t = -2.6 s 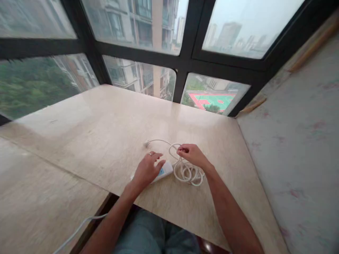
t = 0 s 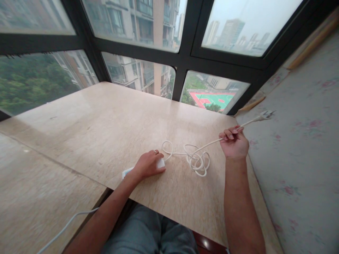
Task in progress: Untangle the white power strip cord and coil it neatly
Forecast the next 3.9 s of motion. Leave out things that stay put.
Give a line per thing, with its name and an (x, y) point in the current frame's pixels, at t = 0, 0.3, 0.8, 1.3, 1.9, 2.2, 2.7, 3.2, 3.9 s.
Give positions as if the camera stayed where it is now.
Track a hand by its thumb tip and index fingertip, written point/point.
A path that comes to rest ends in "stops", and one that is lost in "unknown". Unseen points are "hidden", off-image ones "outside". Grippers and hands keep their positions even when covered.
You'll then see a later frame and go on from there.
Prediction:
left hand: (164, 168)/(163, 160) (137, 160)/(141, 157) (120, 157)/(125, 153) (175, 163)/(180, 154) (160, 154)/(164, 154) (152, 157)/(155, 156) (156, 159)/(159, 155) (184, 164)/(191, 146) (184, 167)/(183, 148)
right hand: (239, 123)/(237, 130) (246, 126)/(246, 130) (230, 125)/(228, 130) (209, 132)/(211, 132) (227, 137)/(230, 137) (222, 138)/(226, 139) (208, 137)/(209, 138) (206, 144)/(204, 144) (200, 172)/(194, 167)

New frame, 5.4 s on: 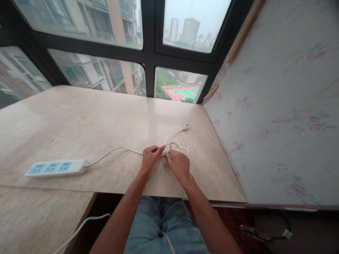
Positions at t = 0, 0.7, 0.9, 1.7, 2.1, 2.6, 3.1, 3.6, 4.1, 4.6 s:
white power strip with cord: (168, 150) (170, 151) (170, 151) (168, 150) (170, 151) (171, 151) (172, 150) (172, 144) (170, 139) (171, 139)
left hand: (164, 147)/(163, 153) (161, 143)/(161, 151) (161, 143)/(161, 151) (160, 144)/(159, 152) (160, 144)/(160, 151) (159, 144)/(160, 151) (157, 147)/(164, 154) (158, 155)/(158, 154) (156, 161)/(152, 166) (136, 147)/(137, 163)
right hand: (167, 155)/(168, 155) (171, 163)/(172, 165) (174, 166)/(175, 166) (176, 170)/(173, 169) (193, 178)/(188, 177) (201, 174)/(195, 171) (172, 178)/(167, 169) (195, 164)/(192, 166) (203, 145)/(197, 145) (186, 148)/(181, 141)

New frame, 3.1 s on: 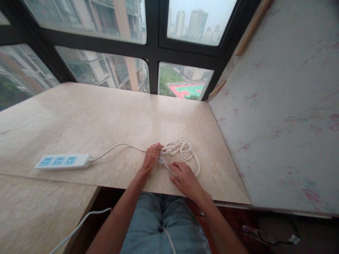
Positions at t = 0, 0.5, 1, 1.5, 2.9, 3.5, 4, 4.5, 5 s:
white power strip with cord: (174, 147) (174, 142) (173, 137) stops
left hand: (159, 144)/(166, 151) (160, 153)/(160, 152) (158, 158)/(153, 163) (138, 144)/(139, 160) (172, 144)/(169, 140) (173, 147)/(171, 144) (168, 146)/(169, 144) stops
right hand: (173, 176)/(169, 167) (197, 163)/(195, 164) (207, 144)/(200, 144) (189, 146)/(183, 139) (195, 150)/(190, 146) (202, 147)/(199, 146) (198, 147)/(196, 145) (183, 132)/(181, 129) (180, 133)/(181, 132)

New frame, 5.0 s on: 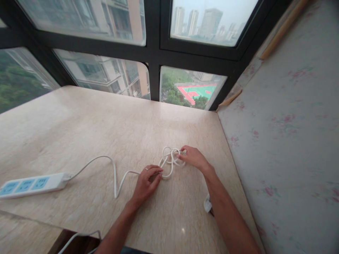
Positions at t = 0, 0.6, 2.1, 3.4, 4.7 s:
white power strip with cord: (171, 159) (169, 160) (170, 161) (173, 168) (171, 174)
left hand: (160, 174)/(163, 172) (158, 174)/(160, 173) (171, 166)/(170, 159) (170, 166)/(172, 172) (173, 166)/(171, 172)
right hand: (179, 156)/(181, 153) (179, 158)/(182, 155) (179, 162)/(174, 160) (183, 160)/(178, 160) (184, 161)/(181, 156)

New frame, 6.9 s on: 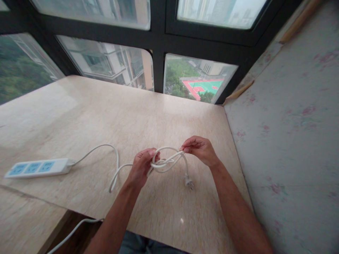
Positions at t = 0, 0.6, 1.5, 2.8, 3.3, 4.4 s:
white power strip with cord: (164, 162) (162, 167) (157, 164) (156, 165) (159, 179) (163, 169)
left hand: (157, 152)/(156, 161) (168, 147)/(167, 158) (156, 148)/(160, 157) (128, 155)/(130, 157) (163, 157)/(158, 153) (157, 176)/(161, 166)
right hand: (183, 151)/(185, 146) (180, 152)/(181, 147) (177, 152)/(179, 148) (182, 149)/(183, 147) (183, 158)/(176, 151) (222, 133)/(219, 129)

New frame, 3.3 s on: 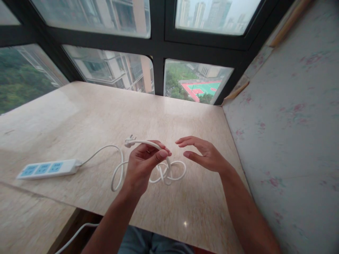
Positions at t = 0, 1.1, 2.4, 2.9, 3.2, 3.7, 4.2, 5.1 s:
white power strip with cord: (165, 171) (167, 166) (160, 159) (171, 163) (169, 160) (170, 163) (168, 156) (167, 158)
left hand: (168, 152)/(163, 149) (161, 173)/(164, 164) (155, 150)/(154, 153) (169, 169)/(171, 164) (167, 168)/(170, 167) (169, 162)/(171, 167) (165, 167)/(165, 169) (163, 181)/(162, 182)
right hand: (186, 154)/(179, 147) (220, 129)/(217, 127) (219, 126)/(218, 125) (205, 128)/(201, 130) (191, 136)/(192, 135) (168, 165)/(177, 173) (181, 154)/(183, 159) (179, 153)/(183, 158)

